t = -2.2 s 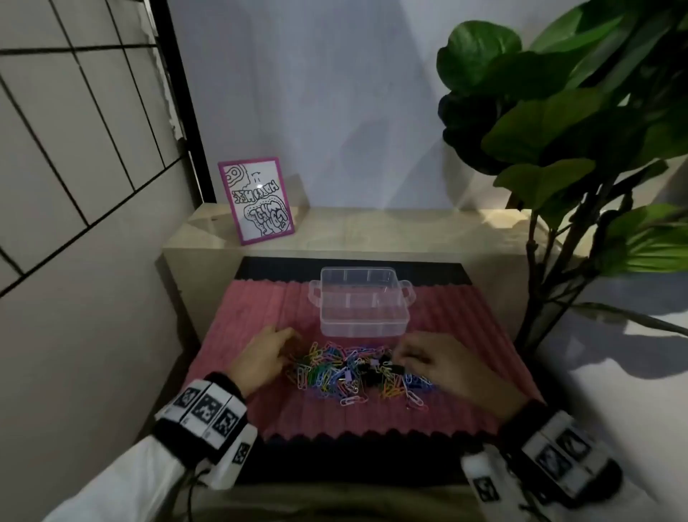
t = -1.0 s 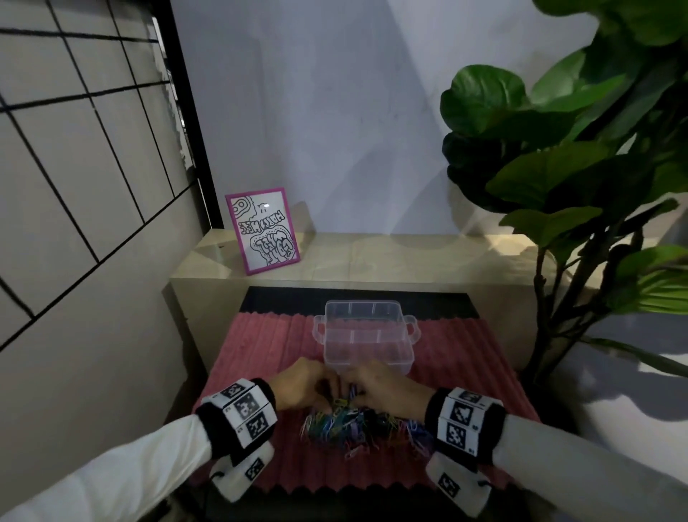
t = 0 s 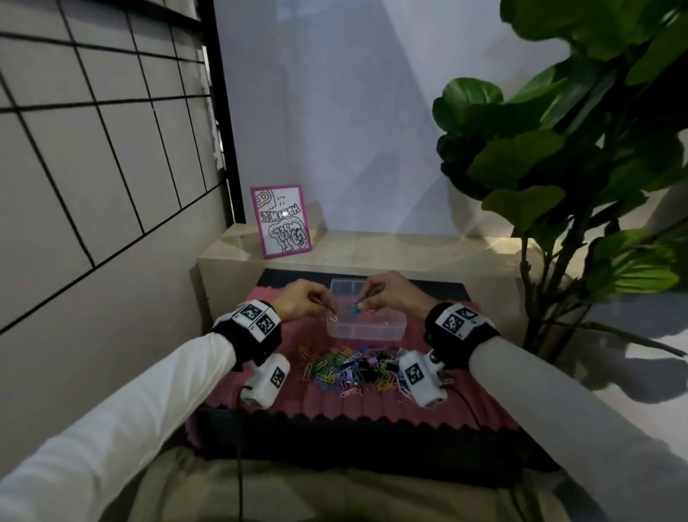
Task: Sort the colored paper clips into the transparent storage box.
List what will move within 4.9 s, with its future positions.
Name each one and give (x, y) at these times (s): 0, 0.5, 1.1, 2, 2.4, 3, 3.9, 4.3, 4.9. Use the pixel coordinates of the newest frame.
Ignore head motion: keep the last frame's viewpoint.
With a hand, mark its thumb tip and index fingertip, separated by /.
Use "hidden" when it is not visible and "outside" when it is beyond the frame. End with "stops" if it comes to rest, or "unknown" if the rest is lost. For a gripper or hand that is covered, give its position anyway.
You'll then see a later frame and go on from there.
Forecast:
blue paper clips: (356, 308) (362, 288) (348, 296) hidden hidden hidden hidden hidden hidden
pale paper clip: (332, 317) (350, 307) hidden hidden hidden hidden hidden hidden hidden
orange paper clips: hidden hidden hidden hidden (310, 332) (349, 292) hidden hidden hidden
white and yellow paper clips: hidden hidden hidden hidden (348, 341) (389, 320) (353, 288) hidden hidden
left hand: (328, 317)/(333, 309) (343, 301)/(351, 300) (278, 356)/(291, 351) (326, 370)/(330, 347) (310, 344)/(316, 332) (347, 299)/(352, 292) (307, 367)/(316, 344) (317, 369)/(323, 353) (304, 344)/(315, 337)
right hand: (360, 308)/(361, 301) (365, 291)/(368, 283) (348, 299)/(348, 293) (336, 350)/(332, 341) (348, 332)/(344, 329) (385, 318)/(390, 314) (358, 288)/(352, 288) (342, 344)/(334, 339) (345, 351)/(341, 349)

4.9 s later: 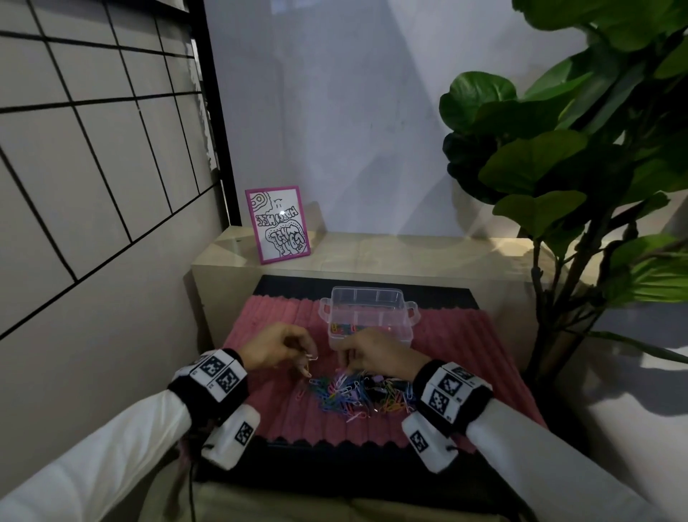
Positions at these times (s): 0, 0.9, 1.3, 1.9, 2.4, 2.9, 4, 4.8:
small bunch of paper clips: (308, 361) (350, 323) hidden hidden hidden hidden hidden hidden
white paper clip: hidden (381, 333) (359, 307) hidden hidden hidden hidden hidden
yellow paper clip: hidden hidden (303, 370) (289, 363) (278, 357) (309, 327) hidden hidden
green and yellow paper clips: hidden hidden hidden hidden hidden (345, 346) (340, 357) (354, 307)
left hand: (304, 361)/(315, 354) (336, 316)/(351, 313) (296, 327)/(311, 317) (305, 392)/(307, 372) (273, 353)/(277, 354) (303, 324)/(308, 321) (286, 376)/(295, 367) (301, 377)/(306, 371)
right hand: (347, 370)/(344, 366) (389, 335)/(394, 332) (367, 309)/(372, 305) (336, 336)/(330, 336) (329, 384)/(324, 373) (353, 347)/(351, 340) (344, 358)/(344, 352) (357, 303)/(352, 304)

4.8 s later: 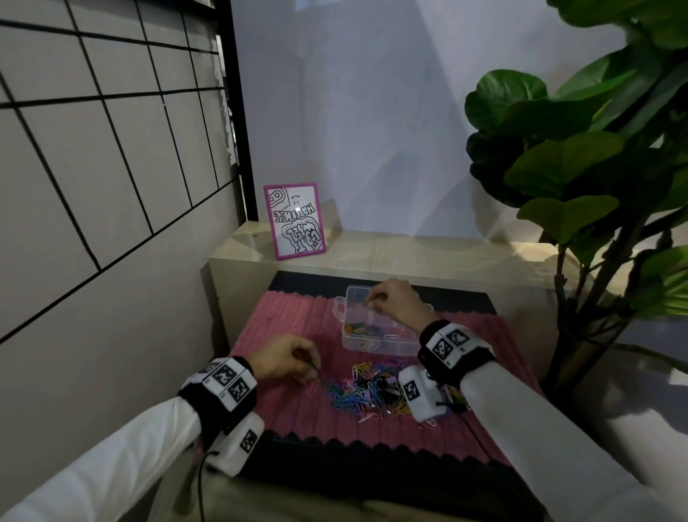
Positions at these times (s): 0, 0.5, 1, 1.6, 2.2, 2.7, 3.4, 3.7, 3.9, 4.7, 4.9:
small bunch of paper clips: (319, 377) (338, 319) (366, 311) hidden hidden hidden hidden hidden hidden hidden hidden
pink paper clip: hidden hidden hidden (372, 343) (367, 311) hidden hidden hidden hidden hidden hidden
blue paper clips: hidden hidden hidden hidden hidden (333, 387) (354, 304) hidden hidden hidden hidden
blue and green paper clips: hidden hidden hidden hidden hidden hidden (347, 396) (366, 371) (383, 342) hidden hidden
left hand: (314, 375)/(319, 369) (331, 327)/(334, 321) (357, 310)/(364, 304) (325, 336)/(335, 331) (329, 401)/(332, 372) (331, 393)/(336, 383) (348, 308)/(355, 304) (350, 307)/(367, 307) (338, 315)/(355, 312) (355, 412)/(355, 393) (340, 399)/(346, 391)
right hand: (373, 303)/(367, 303) (342, 394)/(335, 372) (349, 375)/(345, 378) (371, 342)/(372, 337) (374, 312)/(364, 307) (355, 353)/(346, 353) (350, 396)/(346, 393) (369, 371)/(368, 368) (387, 347)/(383, 343) (363, 341)/(354, 338) (364, 357)/(354, 356)

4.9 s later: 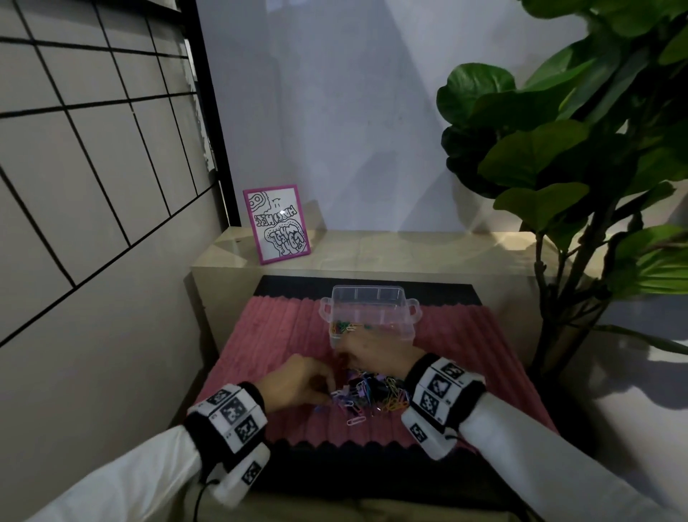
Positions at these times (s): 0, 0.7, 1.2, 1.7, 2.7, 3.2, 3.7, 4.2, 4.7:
pile of colored paper clips: (375, 394) (375, 394) (375, 394) (375, 394) (375, 394) (375, 394) (375, 394) (375, 394) (387, 384)
pink and white paper clips: (335, 394) (328, 340) (349, 320) hidden hidden hidden hidden hidden hidden
yellow paper clip: hidden (373, 342) (400, 346) (365, 299) hidden hidden hidden hidden hidden
purple and white paper clips: hidden hidden hidden hidden (321, 381) (311, 348) (359, 313) hidden hidden
orange paper clip: hidden hidden hidden hidden (353, 371) (354, 357) (393, 326) (367, 308) hidden
left hand: (330, 401)/(335, 392) (319, 345)/(325, 342) (341, 314)/(353, 313) (318, 394)/(319, 381) (318, 396)/(324, 377) (320, 350)/(324, 338) (363, 300)/(361, 308) (327, 351)/(335, 355) (359, 419)/(348, 381)
right hand: (351, 357)/(341, 357) (371, 343)/(366, 339) (389, 341)/(393, 335) (359, 298)/(357, 294) (367, 363)/(353, 366) (359, 365)/(358, 358) (399, 330)/(399, 328) (370, 306)/(365, 303) (374, 396)/(354, 380)

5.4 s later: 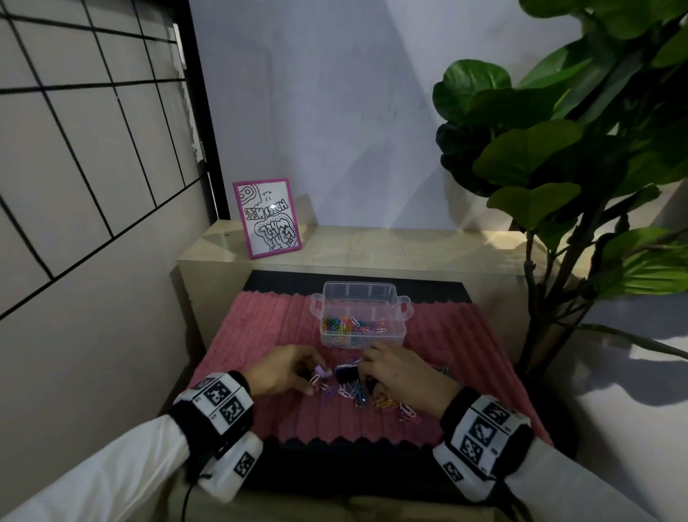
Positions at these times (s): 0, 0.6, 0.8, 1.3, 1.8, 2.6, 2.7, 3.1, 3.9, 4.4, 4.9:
red paper clips: hidden hidden (376, 364) (377, 322) hidden hidden hidden hidden hidden hidden hidden
light pink paper clip: hidden hidden hidden hidden hidden hidden (309, 383) (309, 359) hidden hidden hidden
light blue paper clip: hidden hidden hidden hidden hidden hidden (369, 370) (370, 340) (355, 311) hidden hidden
left hand: (312, 398)/(325, 372) (321, 363)/(322, 361) (316, 359)/(325, 356) (308, 362)/(315, 359) (296, 377)/(306, 372) (314, 378)/(313, 375) (306, 376)/(311, 377) (302, 359)/(308, 354) (319, 329)/(330, 328) (356, 362)/(360, 349) (345, 357)/(345, 348)
right hand: (374, 389)/(362, 373) (381, 399)/(376, 397) (380, 373)/(381, 371) (370, 311)/(367, 312) (354, 332)/(349, 334) (360, 380)/(360, 377) (368, 365)/(367, 363) (375, 336)/(375, 334) (359, 307)/(352, 308) (378, 368)/(366, 356) (376, 349)/(372, 345)

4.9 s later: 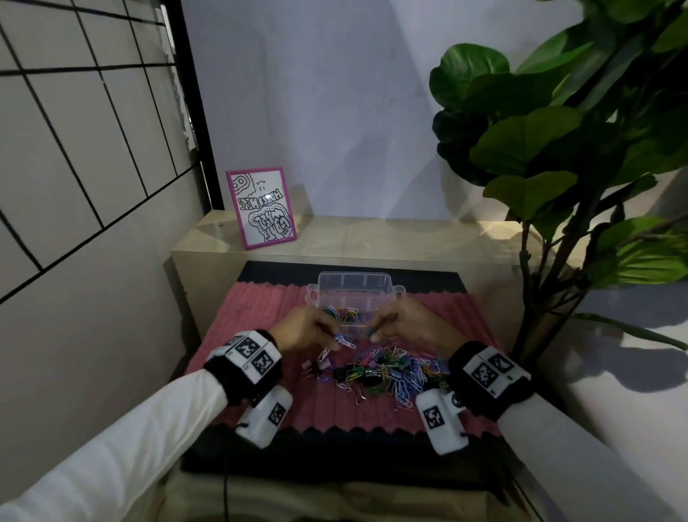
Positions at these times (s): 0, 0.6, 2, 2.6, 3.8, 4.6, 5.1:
blue and white paper clips: (344, 342) (337, 299) hidden hidden hidden hidden hidden
green paper clip: (372, 333) (392, 326) hidden hidden hidden hidden hidden
pink paper clip: hidden hidden (350, 350) (339, 315) hidden hidden hidden
yellow paper clips: hidden hidden (387, 349) (393, 350) (360, 324) hidden hidden
left hand: (340, 347)/(340, 338) (331, 302)/(334, 296) (348, 359)/(355, 345) (334, 320)/(346, 312) (326, 340)/(343, 340) (336, 376)/(343, 365) (333, 339)/(340, 338)
right hand: (371, 339)/(367, 335) (391, 333)/(388, 330) (388, 341)/(387, 342) (397, 351)/(395, 349) (378, 318)/(368, 320) (366, 336)/(366, 330) (372, 322)/(371, 320)

